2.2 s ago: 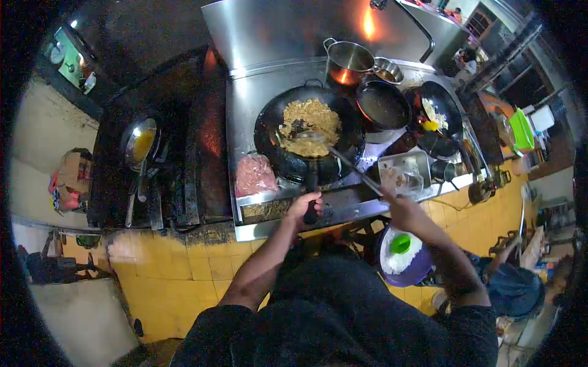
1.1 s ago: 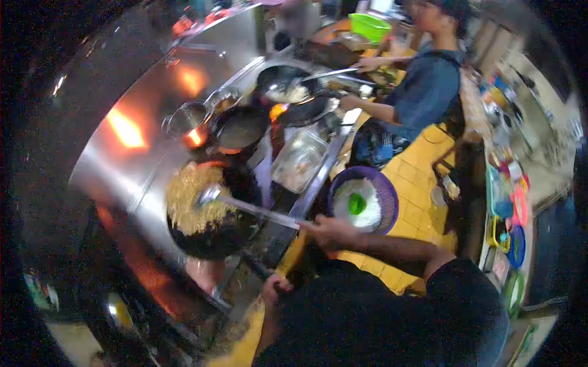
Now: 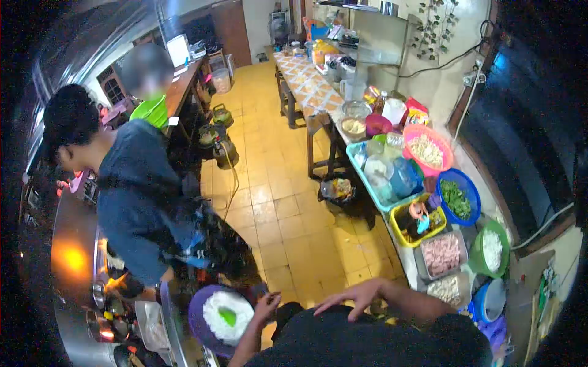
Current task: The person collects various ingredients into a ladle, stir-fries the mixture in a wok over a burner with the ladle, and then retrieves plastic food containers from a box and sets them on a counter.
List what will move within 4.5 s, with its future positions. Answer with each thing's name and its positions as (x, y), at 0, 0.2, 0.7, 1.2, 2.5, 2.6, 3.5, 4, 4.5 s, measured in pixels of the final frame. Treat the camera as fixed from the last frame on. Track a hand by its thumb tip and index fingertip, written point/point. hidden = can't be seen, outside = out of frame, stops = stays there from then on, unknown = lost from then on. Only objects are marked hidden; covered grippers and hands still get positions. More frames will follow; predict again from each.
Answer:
white cardboard box: hidden hidden hidden (229, 64) (229, 64) (229, 64) (229, 64) (229, 64) (217, 64)
left hand: (279, 297)/(278, 292) (269, 260)/(268, 257) (255, 151)/(256, 158) (236, 125)/(238, 133) (223, 68)/(226, 72) (224, 67)/(227, 70) (228, 45)/(228, 45) (224, 50)/(225, 52) (224, 59)/(223, 61)
right hand: (349, 317)/(317, 304) (337, 258)/(314, 250) (299, 118)/(287, 123) (274, 69)/(272, 70) (255, 40)/(256, 41) (253, 38)/(254, 39) (244, 37)/(244, 38) (241, 39)/(242, 40) (223, 44)/(223, 45)

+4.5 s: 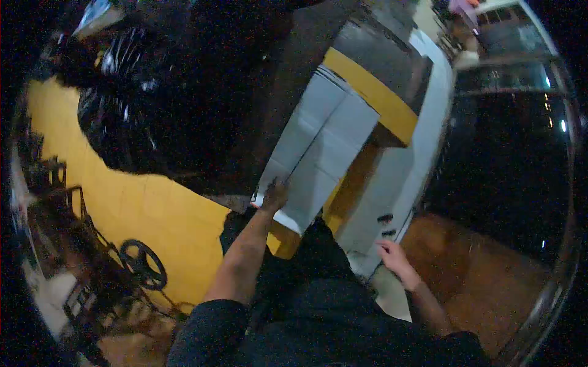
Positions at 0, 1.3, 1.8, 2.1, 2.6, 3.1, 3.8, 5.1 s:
white cardboard box: (317, 151) (325, 163) (325, 159) (324, 158) (326, 158) (314, 159) hidden hidden
stack of clear plastic containers: hidden hidden hidden hidden (340, 139) (361, 172) (264, 299) hidden
clear printed plastic wrapper: hidden hidden hidden hidden (340, 139) (362, 172) (264, 299) hidden
left hand: (288, 188)/(284, 178) (359, 238)/(357, 214) (361, 242)/(358, 214) (363, 243)/(359, 215) (360, 235)/(348, 211) (335, 165)/(331, 157) (231, 301)/(228, 286) unknown
right hand: (377, 245)/(377, 240) (333, 164)/(329, 139) (326, 169)/(321, 150) (326, 153)/(329, 132) (340, 151)/(349, 121) (391, 180)/(391, 156) (282, 241)/(273, 229) unknown

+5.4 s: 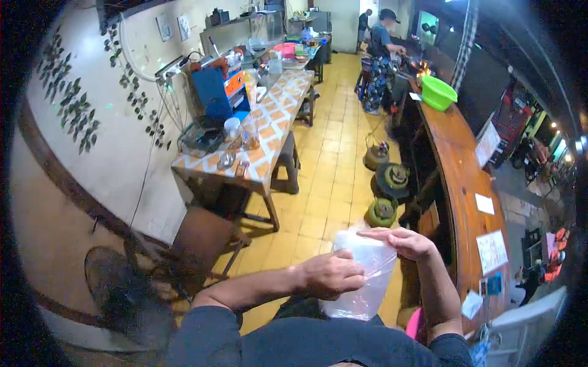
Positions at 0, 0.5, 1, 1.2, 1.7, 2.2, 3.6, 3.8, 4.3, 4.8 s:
stack of clear plastic containers: (358, 275) (353, 134) (344, 84) (334, 75) (307, 57) (299, 62) (285, 61) (284, 69) (289, 79) (290, 70)
clear printed plastic wrapper: (358, 275) (353, 126) (343, 78) (332, 70) (306, 53) (298, 58) (292, 57) (294, 66) (299, 77) hidden
left hand: (352, 283)/(359, 280) (344, 95)/(346, 94) (328, 63)/(333, 68) (318, 59)/(323, 62) (295, 47)/(296, 49) (287, 57)/(292, 58) (295, 58)/(287, 58) (292, 66)/(288, 66) (290, 80)/(287, 82) (287, 63)/(282, 68)
right hand: (387, 237)/(368, 232) (352, 113)/(354, 115) (335, 65)/(337, 68) (335, 55)/(334, 60) (297, 41)/(299, 46) (296, 53)/(293, 55) (298, 56)/(291, 55) (295, 66)/(291, 64) (293, 69)/(292, 72) (290, 65)/(289, 68)

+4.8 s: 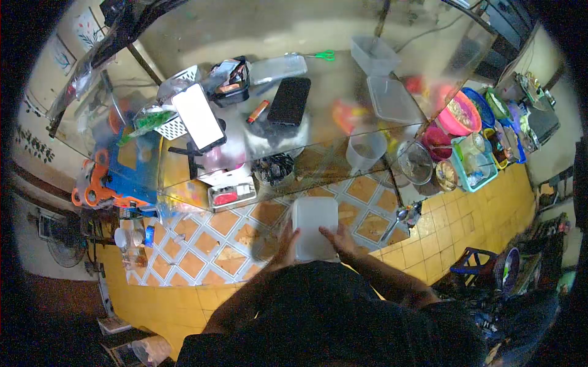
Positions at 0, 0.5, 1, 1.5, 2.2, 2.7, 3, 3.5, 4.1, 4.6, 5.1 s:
stack of clear plastic containers: (315, 228) (339, 215) (359, 210) (367, 215) (393, 132) (378, 42) (370, 43) stops
clear plastic container: hidden hidden (322, 208) (302, 212) (281, 210) (280, 209) (283, 214) (306, 255) (293, 277) (290, 274) (237, 240)
clear plastic container: hidden hidden hidden hidden hidden hidden hidden (316, 251) (307, 272) (302, 269) (349, 195)
left hand: (299, 227)/(299, 212) (317, 242)/(301, 203) (322, 215)/(303, 162) (286, 215)/(289, 181) (247, 193)/(273, 173) (256, 212)/(255, 174) (266, 211)/(256, 179) (292, 222)/(297, 212) (286, 244)/(292, 232) (279, 242)/(288, 229) (206, 219)/(219, 208)
right hand: (321, 227)/(326, 219) (355, 217)/(358, 201) (365, 201)/(353, 188) (356, 220)/(344, 202) (418, 136)/(400, 124) (377, 15)/(377, 20) (362, 28)/(363, 22) (304, 211)/(307, 206) (305, 244)/(307, 235) (309, 263)/(308, 252) (393, 199)/(391, 189)

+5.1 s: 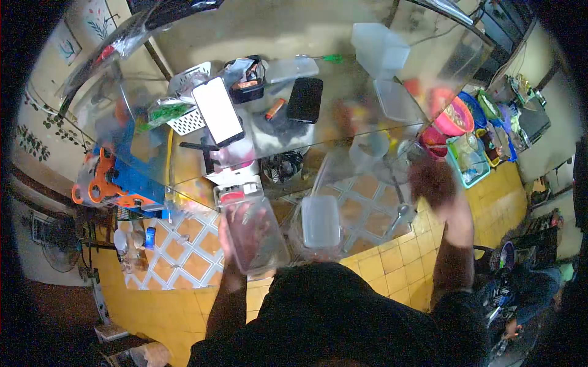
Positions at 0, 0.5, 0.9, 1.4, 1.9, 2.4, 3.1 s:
stack of clear plastic lids: (321, 221) (321, 221) (321, 221) (321, 221) (317, 220) (317, 220) (390, 104)
clear printed plastic wrapper: (318, 246) (318, 246) (318, 246) (318, 246) (318, 246) (318, 246) (289, 203)
clear plastic container: (255, 235) (257, 251) (250, 249) (266, 230) (253, 254) stops
clear plastic container: (363, 188) (387, 98) (397, 101) (397, 101) (397, 101) (397, 101) hidden
flat clear plastic lid: (292, 69) (292, 69) (292, 64) (398, 98) (395, 97) (395, 97) hidden
left hand: (224, 214)/(237, 203) (221, 233)/(235, 222) (214, 254)/(224, 240) (232, 213)/(243, 201) (228, 233)/(243, 220) (254, 226)/(252, 207) (271, 211)/(277, 208)
right hand: (412, 185)/(410, 176) (376, 82)/(382, 79) (313, 59)/(317, 60) (415, 124)/(419, 128) (328, 225)/(341, 208) (331, 226)/(329, 220) (405, 101)/(398, 97)

